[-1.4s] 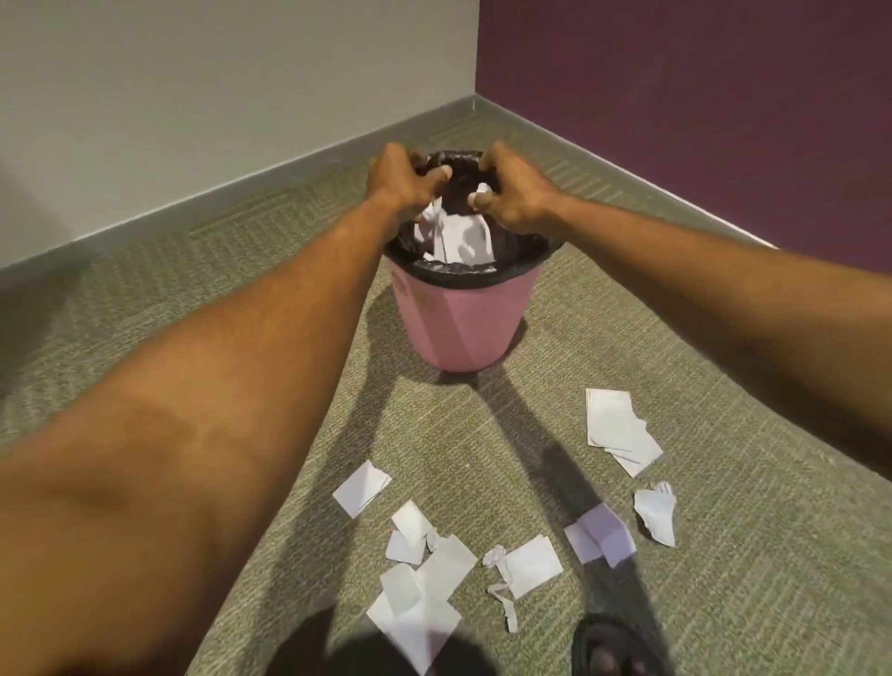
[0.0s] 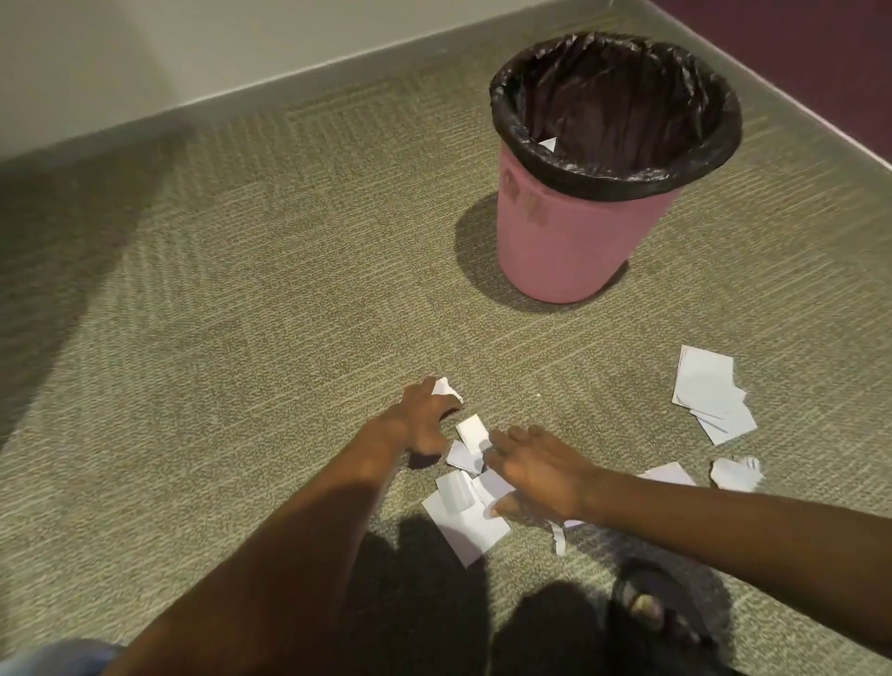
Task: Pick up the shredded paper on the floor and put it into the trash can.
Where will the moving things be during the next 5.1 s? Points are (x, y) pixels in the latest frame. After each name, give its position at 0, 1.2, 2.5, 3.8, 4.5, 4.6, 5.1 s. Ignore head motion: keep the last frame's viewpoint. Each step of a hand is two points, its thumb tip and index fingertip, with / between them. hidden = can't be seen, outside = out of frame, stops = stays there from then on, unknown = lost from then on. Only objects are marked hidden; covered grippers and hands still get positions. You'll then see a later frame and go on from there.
white paper piece with torn strips: (562, 530) (562, 530) (562, 530) (562, 530) (556, 522) (586, 517) (620, 438)
large white paper piece: (467, 527) (467, 527) (467, 527) (481, 524) (498, 536) (523, 531) (572, 486)
bunch of small white paper scraps: (467, 443) (456, 438) (499, 242) hidden hidden hidden hidden
small white paper slip: (493, 485) (508, 486) (544, 281) hidden hidden hidden hidden
left hand: (440, 447)/(460, 399) (462, 488)/(462, 419) (492, 258)/(498, 242) (491, 519)/(481, 456) (485, 511)/(498, 502) (508, 505)/(517, 497) (569, 463)/(567, 451)
right hand: (494, 512)/(493, 460) (524, 461)/(487, 449) (580, 289)/(563, 285) (568, 489)/(555, 440) (578, 500)/(557, 492) (585, 483)/(564, 476) (634, 404)/(620, 403)

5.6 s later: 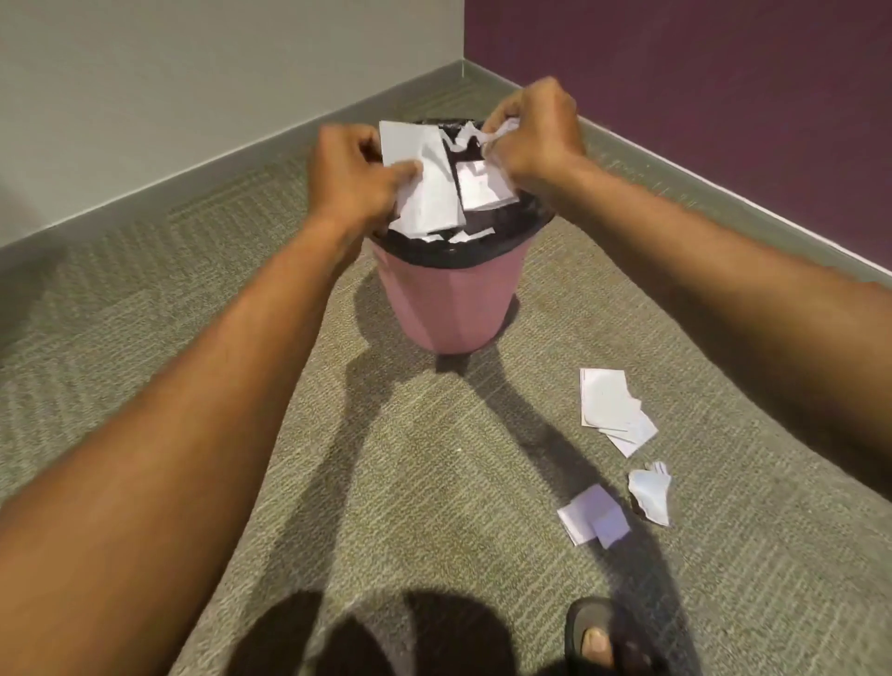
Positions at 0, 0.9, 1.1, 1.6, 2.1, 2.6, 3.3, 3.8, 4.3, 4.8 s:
stack of white paper pieces: (613, 408) (613, 408) (613, 408) (613, 408) (613, 408) (613, 408) (613, 408) (604, 399) (586, 391) (584, 347)
crumpled white paper scrap: (651, 492) (651, 492) (656, 500) (661, 511) (626, 432) (570, 251) hidden hidden hidden hidden
overlapping white paper squares: (594, 516) (594, 516) (613, 516) (575, 512) (557, 498) (587, 374) hidden hidden hidden hidden
left hand: (414, 170)/(403, 157) (594, 549)/(604, 483) (592, 543)/(617, 488) (583, 534)/(590, 518) (560, 532)/(574, 521) (555, 359)/(579, 329) (423, 216)/(410, 176) (425, 231)/(411, 226) (527, 425)/(530, 403) (535, 443)/(516, 412)
right hand: (500, 148)/(488, 133) (639, 481)/(646, 439) (632, 499)/(637, 457) (643, 482)/(635, 473) (614, 403)/(600, 396) (563, 225)/(564, 206) (562, 214)/(549, 220) (580, 415)/(619, 410) (610, 404)/(609, 391) (591, 358)/(599, 336)

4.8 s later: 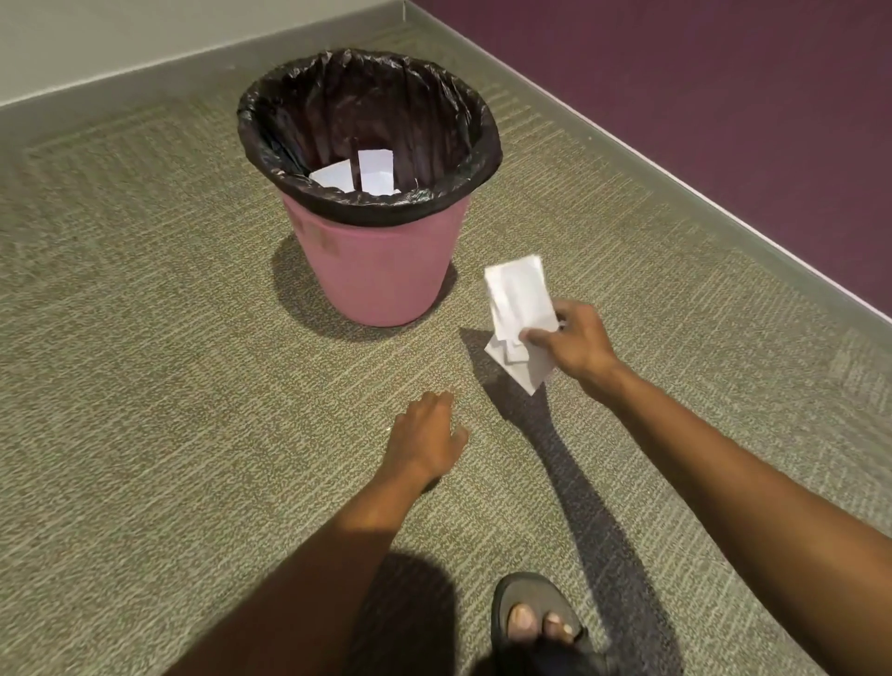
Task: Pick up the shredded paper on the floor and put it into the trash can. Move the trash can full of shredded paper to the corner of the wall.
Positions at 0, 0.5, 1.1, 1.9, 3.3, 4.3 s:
stack of white paper pieces: (520, 321) (471, 25) hidden hidden (436, 179) (436, 179)
left hand: (468, 421)/(450, 389) (416, 413)/(403, 383) (283, 253)/(281, 248) (256, 125)/(262, 131) unknown
right hand: (528, 332)/(536, 309) (459, 65)/(473, 20) (440, 101)/(431, 96) (480, 133)/(486, 151) unknown

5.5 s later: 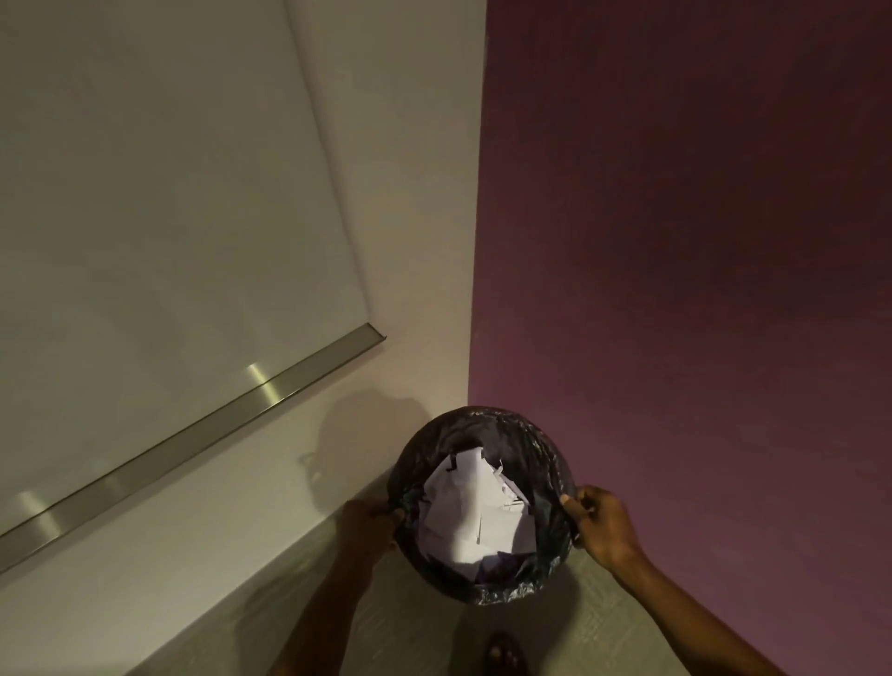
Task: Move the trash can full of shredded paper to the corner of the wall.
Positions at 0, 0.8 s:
pink trash can with black liner: (481, 505) (460, 488)
right hand: (561, 496)/(566, 513) (510, 487)/(516, 497)

